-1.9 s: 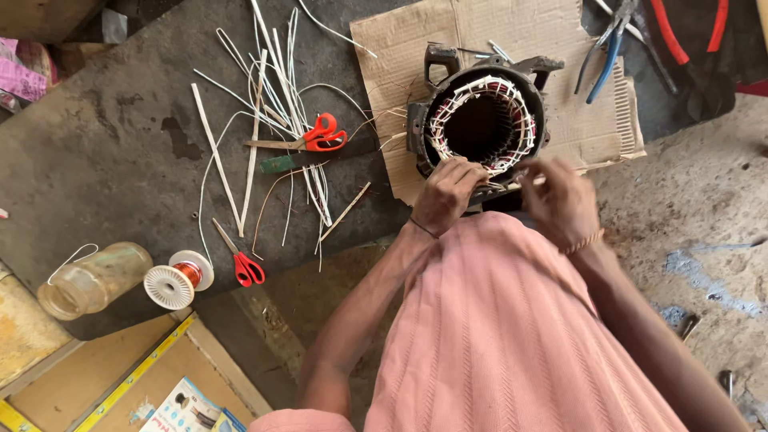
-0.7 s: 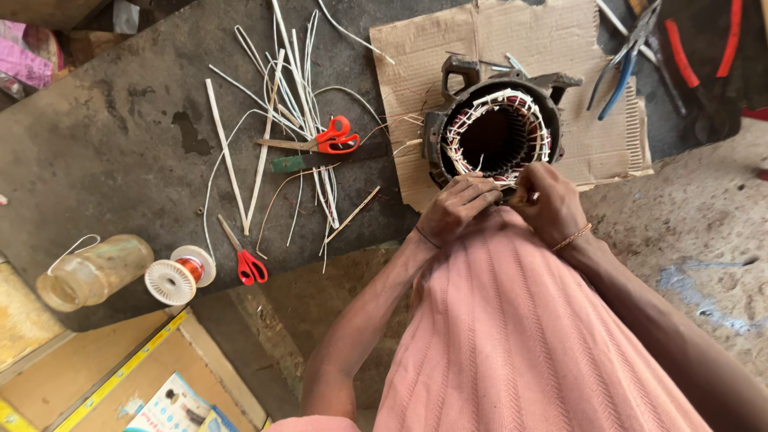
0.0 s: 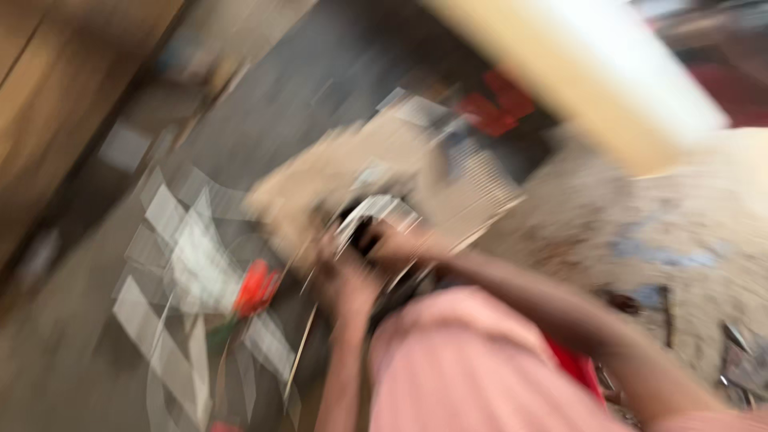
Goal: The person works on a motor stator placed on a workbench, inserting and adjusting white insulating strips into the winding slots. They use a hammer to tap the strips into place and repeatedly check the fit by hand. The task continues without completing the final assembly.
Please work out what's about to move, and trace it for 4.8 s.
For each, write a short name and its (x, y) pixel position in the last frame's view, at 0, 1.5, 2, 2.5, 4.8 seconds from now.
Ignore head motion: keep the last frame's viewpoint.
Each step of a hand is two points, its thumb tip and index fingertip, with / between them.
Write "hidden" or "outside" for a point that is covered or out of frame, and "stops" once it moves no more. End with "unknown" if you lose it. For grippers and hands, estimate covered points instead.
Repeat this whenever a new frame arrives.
motor stator in dark housing: (374, 240) (378, 212) (374, 215) (370, 219) (372, 230)
right hand: (367, 255)/(359, 244) (357, 236)/(354, 228) unknown

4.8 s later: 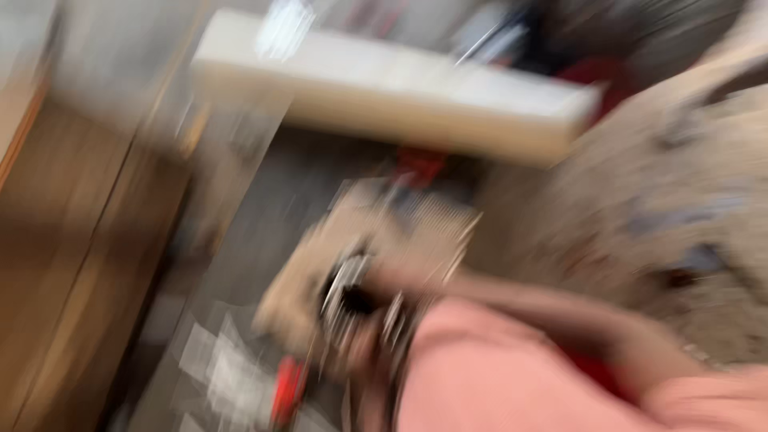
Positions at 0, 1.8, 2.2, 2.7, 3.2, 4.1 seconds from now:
left hand: (378, 339)/(377, 334) (389, 325)/(386, 318) (387, 326)/(383, 316) (391, 325)/(388, 319) (391, 333)/(389, 321) (394, 327)/(383, 317)
right hand: (387, 281)/(377, 279) (391, 313)/(392, 312) (397, 319)/(398, 317) (416, 313)/(409, 302) (413, 315)/(409, 304) (411, 317)/(416, 331)

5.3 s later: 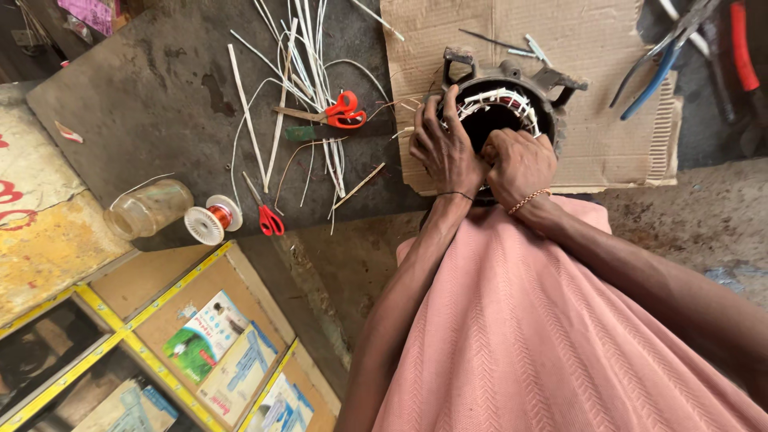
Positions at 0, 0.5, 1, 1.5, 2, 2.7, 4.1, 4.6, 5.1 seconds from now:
motor stator in dark housing: (494, 130) (492, 132) (492, 132) (493, 122) (484, 126) (486, 118) (512, 118) (530, 115) (508, 116)
white binding string: hidden (505, 175) (508, 192) (514, 183) (506, 173) (494, 159) hidden hidden hidden
left hand: (485, 140)/(449, 87) (509, 176)/(502, 157) (495, 182)/(499, 176) (502, 173)/(509, 152) (487, 169)/(491, 166) (491, 164)/(497, 159) unknown
right hand: (493, 152)/(490, 154) (527, 183)/(521, 183) (527, 175)/(528, 161) (515, 156)/(517, 147) (503, 166)/(502, 151) (503, 170)/(504, 174) (491, 168)/(493, 163) (498, 165)/(499, 137) (493, 169)/(493, 163)

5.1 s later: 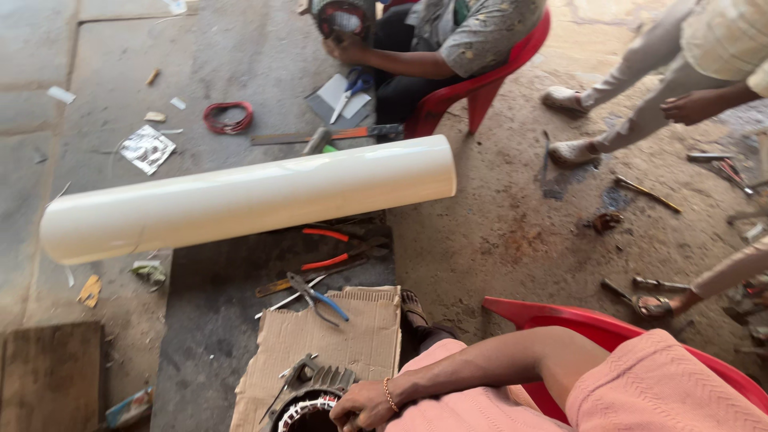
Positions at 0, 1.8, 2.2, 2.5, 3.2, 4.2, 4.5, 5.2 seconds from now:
motor stator in dark housing: (314, 410) (309, 413) (306, 414) (313, 426) (326, 425) (318, 430) outside (314, 428)
right hand: outside/(346, 430) (326, 430)/(323, 425) (316, 423)/(294, 409) (324, 417)/(283, 399) (331, 395)/(293, 386) (328, 406)/(288, 389) outside/(290, 403) (367, 405)/(363, 402)

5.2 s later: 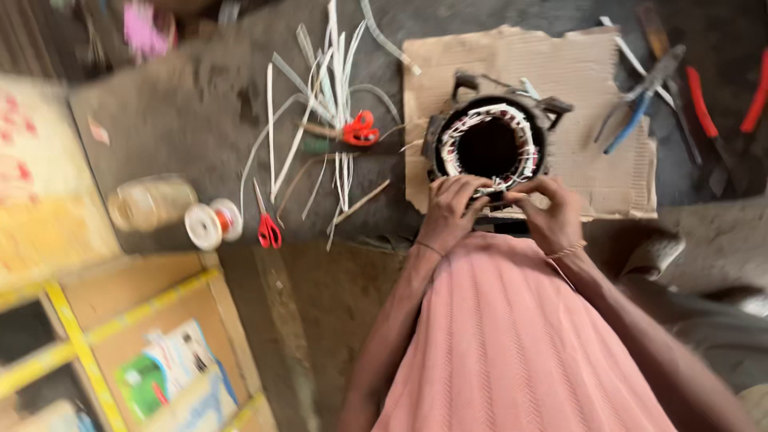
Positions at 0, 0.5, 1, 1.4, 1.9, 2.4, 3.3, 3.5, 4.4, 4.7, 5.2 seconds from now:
white binding string: (499, 193) (496, 185) (517, 191) (506, 189) (504, 197) (513, 191) (517, 205) (514, 200) (518, 198) (518, 196) (517, 178)
left hand: (487, 200)/(487, 181) (494, 191)/(491, 179) (492, 192)/(497, 184) (492, 191)/(498, 183) (492, 190)/(493, 182) (493, 191)/(496, 185) (497, 189)/(499, 183) (496, 191)/(498, 187) (498, 189)/(500, 185) (498, 188)/(501, 180) (509, 195)/(504, 177)
right hand: (514, 200)/(517, 195) (511, 184)/(514, 185) (519, 217)/(517, 205) (511, 175)/(514, 170) (517, 171)/(521, 160) (514, 168)/(513, 160) (512, 188)/(523, 167) (516, 187)/(520, 169) (515, 182)/(519, 172) (522, 183)/(531, 168) (535, 182)/(534, 170)

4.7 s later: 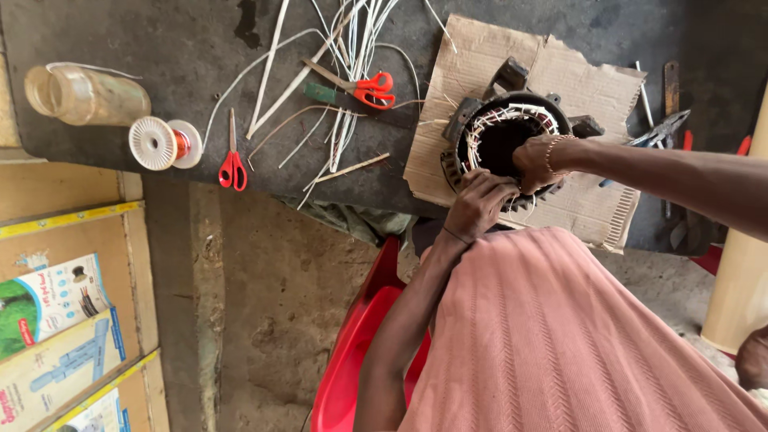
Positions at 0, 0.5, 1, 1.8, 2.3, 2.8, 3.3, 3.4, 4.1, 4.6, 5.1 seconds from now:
white binding string: (523, 206) (528, 188) (537, 193) (542, 189) (532, 193) (527, 151) (495, 182) (495, 181) (509, 193) (501, 204) (502, 192)
left hand: (509, 193)/(516, 187) (517, 203)/(518, 185) (505, 199)/(523, 189) (482, 166)/(460, 147) (488, 129)/(455, 102) (508, 169)/(479, 75) (497, 145)/(480, 78) (493, 146)/(479, 81) (496, 178)/(497, 175) (489, 180)/(500, 176) (493, 186)/(502, 174)
right hand: (528, 195)/(539, 183) (543, 197)/(546, 186) (539, 208)/(549, 191) (548, 196)/(537, 203) (542, 194)/(533, 215) (533, 147)/(519, 156) (508, 150)/(500, 158) (507, 150)/(500, 158) (516, 206)/(507, 208) (528, 187)/(532, 180) (523, 176)/(527, 173)

